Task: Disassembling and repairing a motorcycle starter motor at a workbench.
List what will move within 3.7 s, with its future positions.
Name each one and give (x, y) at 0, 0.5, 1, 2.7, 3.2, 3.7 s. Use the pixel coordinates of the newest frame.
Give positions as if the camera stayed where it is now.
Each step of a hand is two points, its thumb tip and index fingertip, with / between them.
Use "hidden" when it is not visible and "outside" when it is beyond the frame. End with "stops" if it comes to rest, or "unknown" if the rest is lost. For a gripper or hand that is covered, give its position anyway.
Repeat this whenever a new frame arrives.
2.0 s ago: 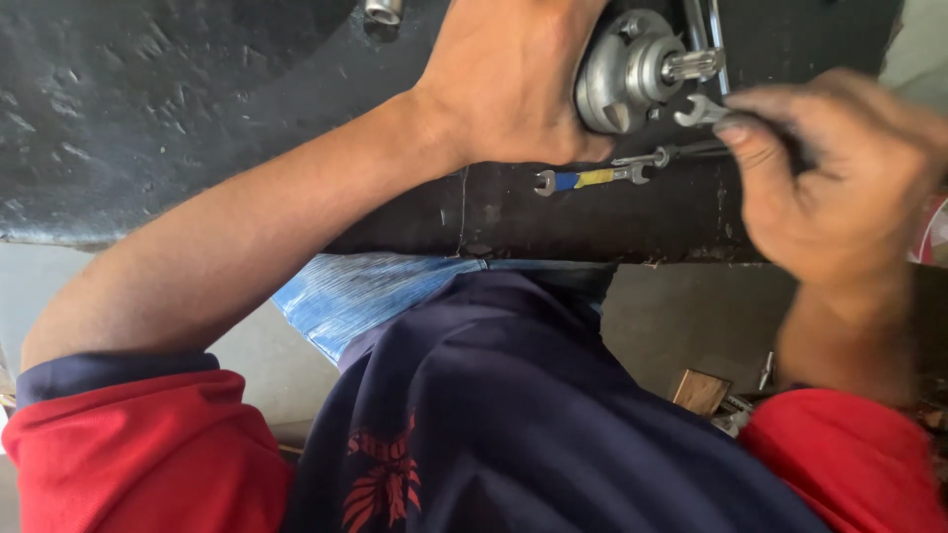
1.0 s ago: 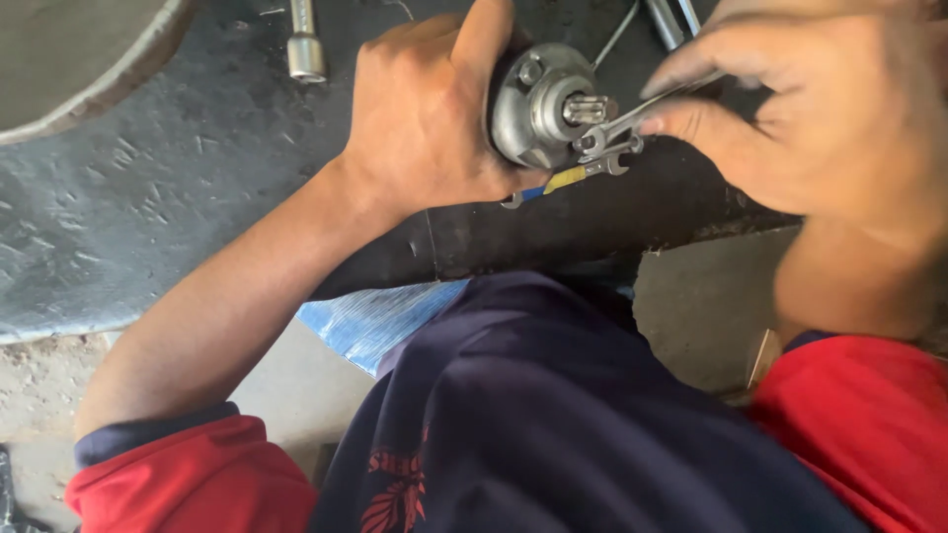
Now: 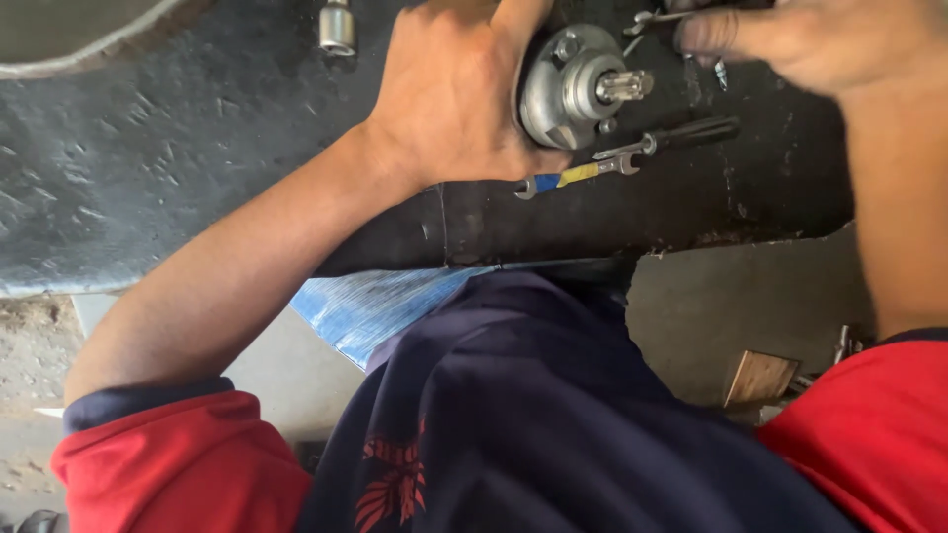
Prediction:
starter motor with splined shaft: (572, 89) (557, 83) (562, 102) (551, 82) (557, 80) (557, 91)
silver open-ended wrench: (674, 16) (625, 190) (578, 214) (651, 72) (672, 103) (744, 65)
long steel through bolt: (606, 127) (593, 121) (594, 147) (594, 117) (600, 119) (598, 132)
long steel through bolt: (567, 46) (555, 43) (558, 67) (547, 42) (554, 37) (560, 47)
left hand: (560, 139)/(546, 17) (558, 139)/outside (547, 151)/(555, 41) (537, 142)/(550, 19) (531, 143)/(550, 14) (551, 151)/(544, 27)
right hand: (684, 33)/(683, 19) (634, 194)/(622, 182) (591, 191)/(572, 211) (683, 76)/(685, 64) (795, 60)/(817, 69) (681, 127)/(691, 115)

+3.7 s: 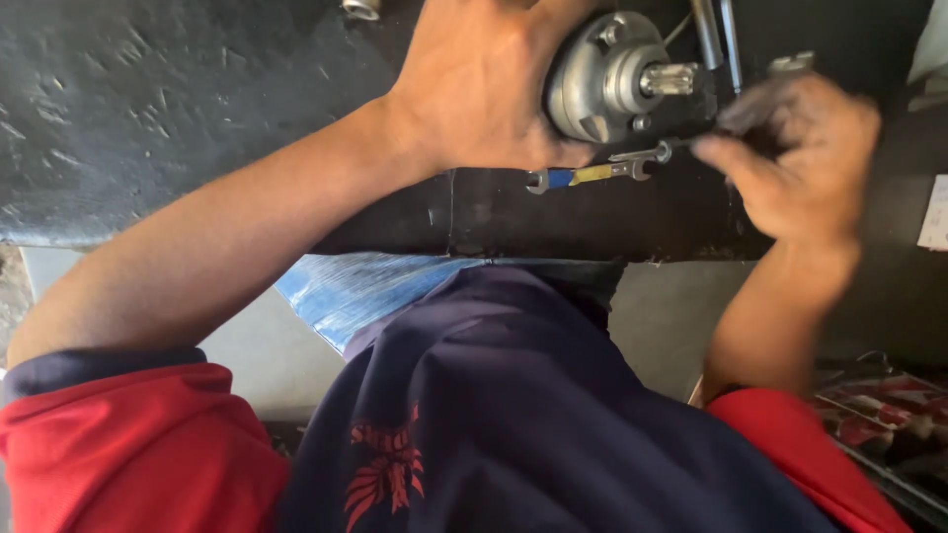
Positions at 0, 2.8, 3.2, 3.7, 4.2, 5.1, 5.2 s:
starter motor with splined shaft: (601, 78) (592, 84) (586, 81) (586, 88) stops
silver open-ended wrench: (785, 71) (691, 138) (721, 79) (660, 169) (662, 183) (658, 171) (655, 174)
long steel through bolt: (610, 33) (597, 41) (590, 39) (590, 46) stops
left hand: (585, 141)/(598, 9) (563, 147)/(587, 15) (572, 141)/(591, 13) (569, 147)/(559, 29) (575, 144)/(561, 31) (580, 146)/(569, 34) (576, 147)/(570, 40)
right hand: (714, 129)/(725, 118) (718, 133)/(713, 134) (678, 85)/(713, 84) (617, 122)/(643, 113) (611, 132)/(651, 106) (621, 120)/(646, 109) (625, 118)/(642, 110)

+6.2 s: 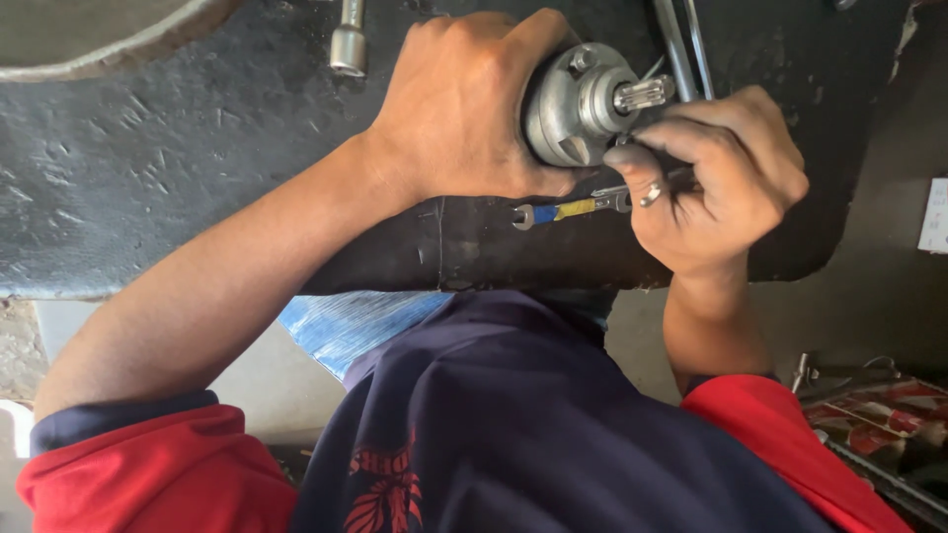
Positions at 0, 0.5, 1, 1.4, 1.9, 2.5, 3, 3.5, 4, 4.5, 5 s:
silver open-ended wrench: (656, 191) (656, 189) (646, 217) (653, 194) (656, 189) (646, 203) (648, 195) (670, 207) (655, 207) (657, 206) (652, 199)
left hand: (571, 167)/(559, 53) (567, 162)/(553, 51) (566, 169)/(547, 58) (566, 163)/(547, 54) (570, 167)/(539, 61) (568, 165)/(535, 58) (569, 162)/(534, 55) (570, 162)/(538, 57) (571, 166)/(540, 57) stops
right hand: (604, 154)/(648, 129) (601, 146)/(635, 124) (610, 144)/(631, 130) (603, 146)/(646, 128) (606, 139)/(643, 125) (600, 135)/(643, 128) (598, 140)/(645, 133) (618, 145)/(652, 124) (606, 151)/(649, 131) (617, 145)/(651, 130) (612, 141)/(654, 122)

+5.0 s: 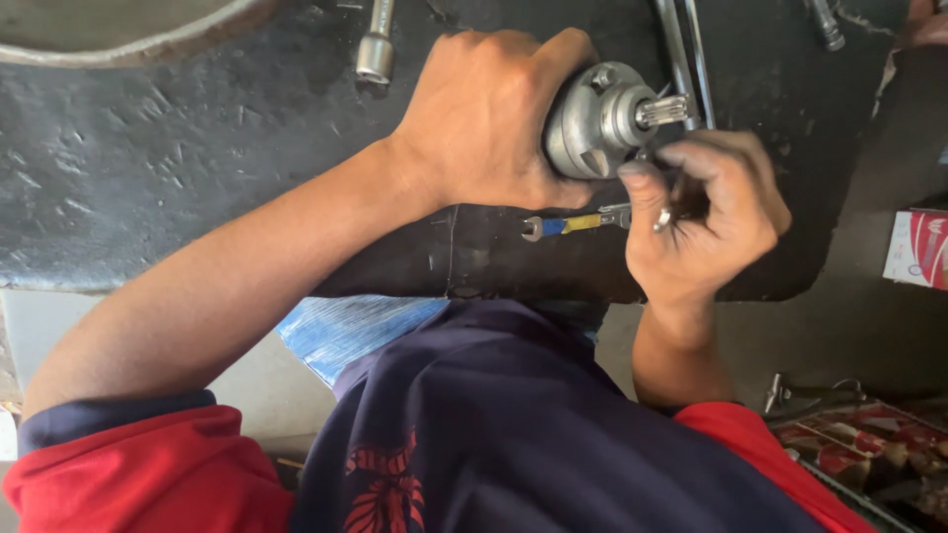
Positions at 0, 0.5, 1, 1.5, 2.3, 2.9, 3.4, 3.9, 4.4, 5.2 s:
starter motor with splined shaft: (595, 121) (594, 121) (594, 122) (596, 121) (610, 121) (595, 124) (582, 172) (587, 166) (584, 163) (590, 141)
silver open-ended wrench: (665, 218) (666, 218) (668, 223) (671, 225) (790, 180) hidden hidden hidden hidden outside
long steel through bolt: (641, 157) (643, 153) (640, 156) (648, 154) (854, 113) (716, 64) (595, 22) (595, 22) (595, 22) hidden
long steel through bolt: (603, 78) (602, 80) (600, 81) (600, 80) (617, 77) (610, 75) (602, 143) (587, 139) (595, 132) (593, 98)
left hand: (583, 179)/(576, 72) (582, 178)/(564, 74) (582, 179)/(573, 70) (582, 180)/(571, 72) (587, 178)/(582, 58) (576, 176)/(571, 64) (561, 206)/(589, 93) (581, 195)/(591, 109) (564, 203)/(604, 99) (564, 194)/(586, 89)
right hand: (632, 161)/(671, 146) (634, 154)/(668, 147) (635, 158)/(666, 153) (642, 151)/(670, 148) outside/(924, 154) unknown

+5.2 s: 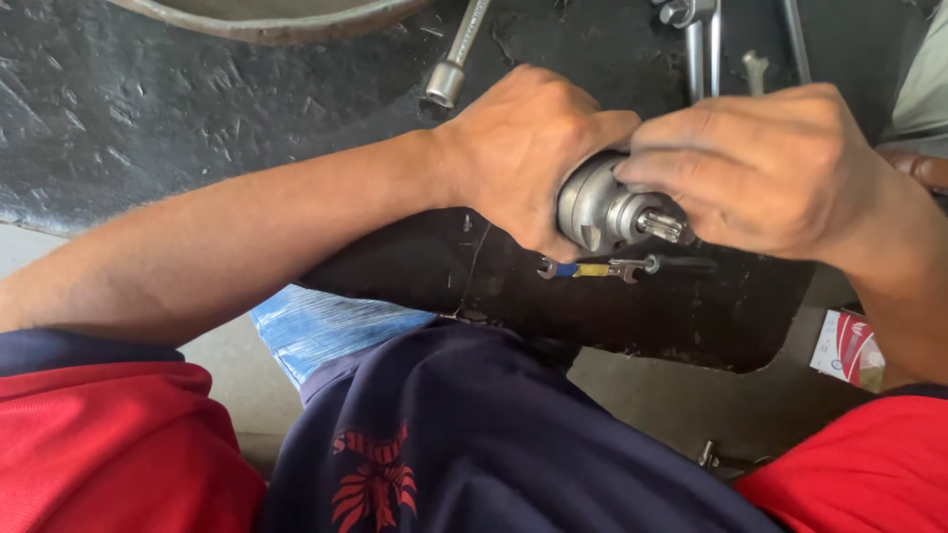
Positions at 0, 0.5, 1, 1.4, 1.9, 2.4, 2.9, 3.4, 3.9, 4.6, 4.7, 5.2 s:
silver open-ended wrench: (757, 83) (773, 73) (773, 57) (805, 63) (810, 58) (829, 36) (801, 62) (809, 50) (819, 42) (788, 50) (811, 45) (807, 50)
long steel through bolt: (621, 172) (623, 176) (626, 180) (630, 177) (635, 174) (636, 174) (637, 174) (638, 175) (640, 172) hidden hidden hidden
left hand: (572, 244)/(611, 162) (573, 249)/(608, 163) (575, 254)/(620, 161) (575, 250)/(620, 160) (587, 245)/(616, 159) (597, 229)/(616, 147) (584, 243)/(616, 161) (585, 243)/(620, 157) (587, 242)/(626, 153) (589, 248)/(622, 156) stops
right hand: (660, 179)/(643, 159) (659, 187)/(640, 162) (662, 190)/(655, 162) (678, 176)/(646, 165) (684, 182)/(667, 159) (694, 146)/(663, 134) (690, 185)/(655, 163) (684, 184)/(666, 163) (684, 181)/(671, 153) (692, 178)/(657, 165) (692, 176)/(657, 163) (666, 181)/(668, 160)

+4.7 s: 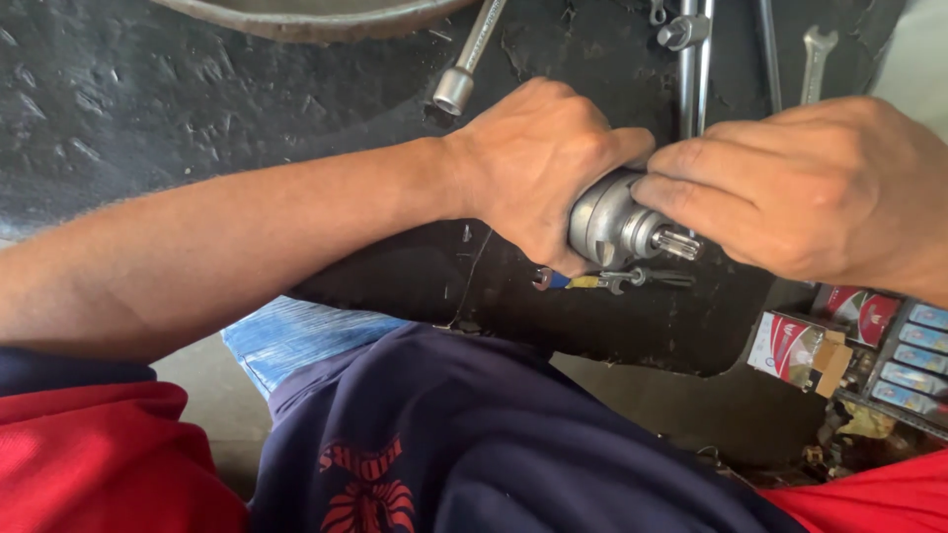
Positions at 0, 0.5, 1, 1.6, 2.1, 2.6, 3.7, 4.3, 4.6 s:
silver open-ended wrench: (813, 74) (811, 79) (789, 80) (805, 72) (819, 65) (795, 91) (806, 90) (848, 92) hidden
right hand: (692, 194)/(659, 180) (667, 199)/(671, 178) (673, 195)/(666, 173) (671, 191)/(678, 168) (702, 193)/(656, 169) (683, 193)/(666, 178) (681, 207)/(683, 176) (715, 196)/(698, 174) (697, 201)/(692, 179)

